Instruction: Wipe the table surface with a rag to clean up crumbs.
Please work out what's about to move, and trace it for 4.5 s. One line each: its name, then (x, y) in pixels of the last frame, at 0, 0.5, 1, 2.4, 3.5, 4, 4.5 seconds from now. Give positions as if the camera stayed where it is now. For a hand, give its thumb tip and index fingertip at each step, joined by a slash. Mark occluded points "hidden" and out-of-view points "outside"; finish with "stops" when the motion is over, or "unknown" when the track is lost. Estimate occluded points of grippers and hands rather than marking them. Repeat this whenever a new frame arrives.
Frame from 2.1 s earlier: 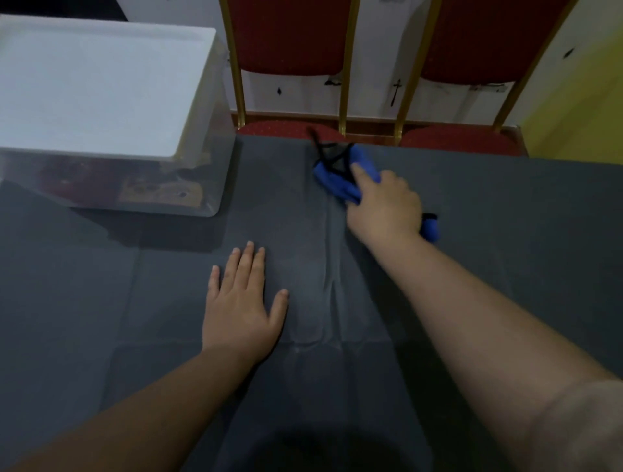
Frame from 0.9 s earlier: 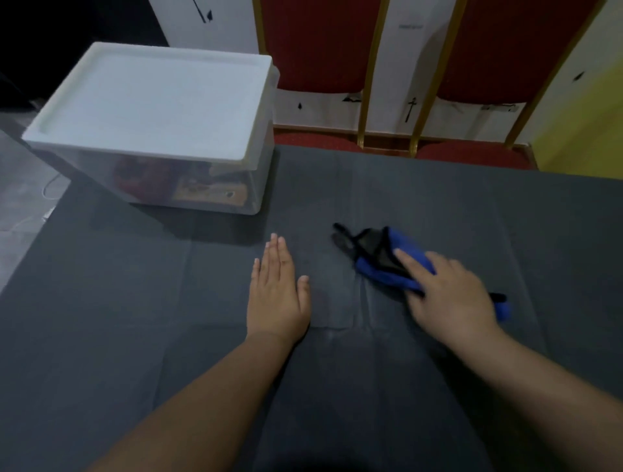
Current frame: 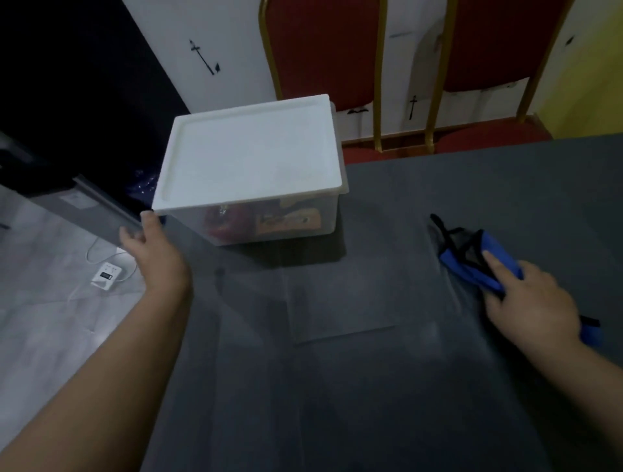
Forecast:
blue rag with black trim: (492, 270) (344, 325) (347, 325) (575, 286) (337, 289) (378, 242) (321, 218)
clear plastic storage box with white lid: (255, 170) (256, 172) (261, 175) (470, 154) (493, 157) stops
left hand: (143, 214)/(128, 225) (181, 184)/(205, 188) (169, 182)/(201, 182) (427, 157)/(416, 168) (240, 264)/(227, 242) (215, 265)/(203, 241) (221, 226)/(209, 203)
right hand: (489, 284)/(494, 244) (354, 377)/(344, 322) (360, 374)/(349, 321) (567, 327)/(572, 279) (329, 327)/(335, 285) (370, 256)/(385, 224) (318, 232)/(326, 200)

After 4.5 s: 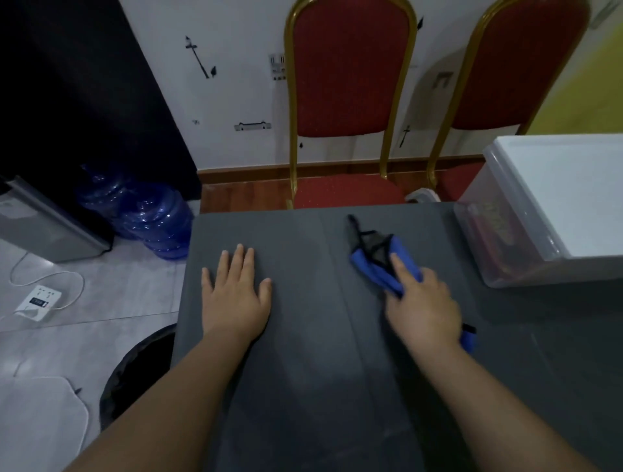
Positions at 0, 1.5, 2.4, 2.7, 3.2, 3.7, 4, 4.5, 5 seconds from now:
blue rag with black trim: (392, 269) (254, 355) (522, 442) outside outside outside outside outside outside
left hand: (264, 274)/(245, 243) (187, 330)/(153, 293) (325, 390)/(297, 344) (463, 434)/(431, 379) (551, 454)/(516, 394) (520, 421)/(505, 374) outside/(609, 380) outside outside
right hand: (390, 286)/(397, 248) (262, 400)/(239, 348) outside/(526, 429) outside outside outside outside outside outside

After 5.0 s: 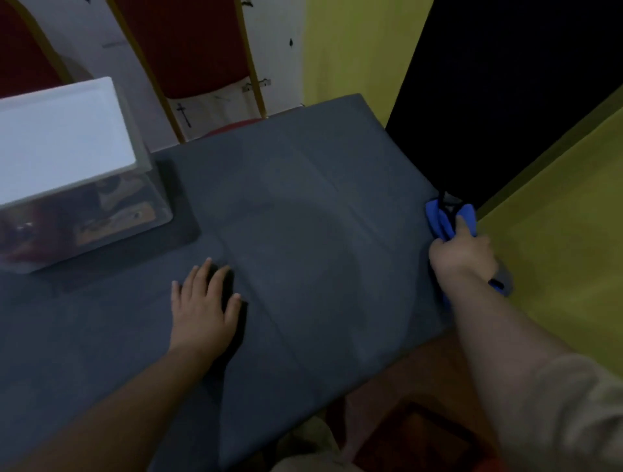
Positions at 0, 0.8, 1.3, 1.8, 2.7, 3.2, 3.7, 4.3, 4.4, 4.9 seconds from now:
blue rag with black trim: (458, 230) (307, 219) (239, 286) (242, 290) (313, 218) (318, 158) (374, 122) (339, 155) (369, 140) (261, 184)
left hand: (235, 293)/(225, 268) (136, 321)/(131, 294) (90, 326)/(91, 292) (191, 286)/(187, 252) (268, 217)/(251, 194) (268, 181)/(252, 164) (265, 176)/(251, 156) (266, 174)/(250, 154) (266, 174)/(251, 155) (231, 215)/(216, 201)
right hand: (443, 240)/(463, 216) (305, 240)/(311, 207) (247, 313)/(236, 274) (247, 309)/(235, 267) (321, 245)/(313, 208) (321, 170)/(319, 143) (370, 131)/(377, 109) (342, 169)/(335, 141) (366, 153)/(370, 127) (266, 196)/(254, 165)

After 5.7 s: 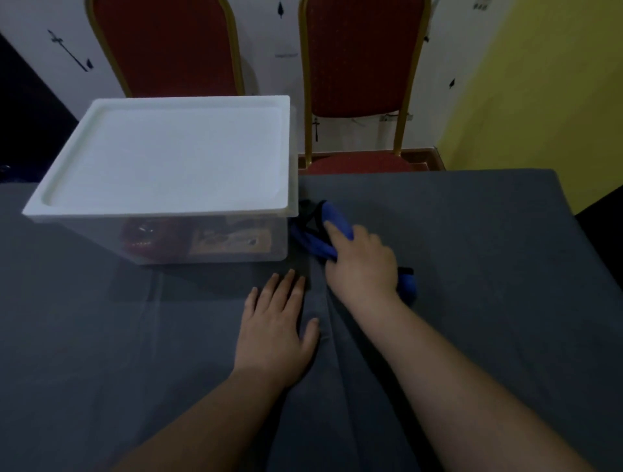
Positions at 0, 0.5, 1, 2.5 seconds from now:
blue rag with black trim: (333, 236) (497, 284) (356, 426) outside
left hand: (315, 317)/(303, 273) (311, 317)/(297, 276) (197, 412)/(193, 351) outside/(128, 463)
right hand: (332, 252)/(331, 213) (483, 304)/(507, 268) outside/(358, 417) outside/(185, 453)

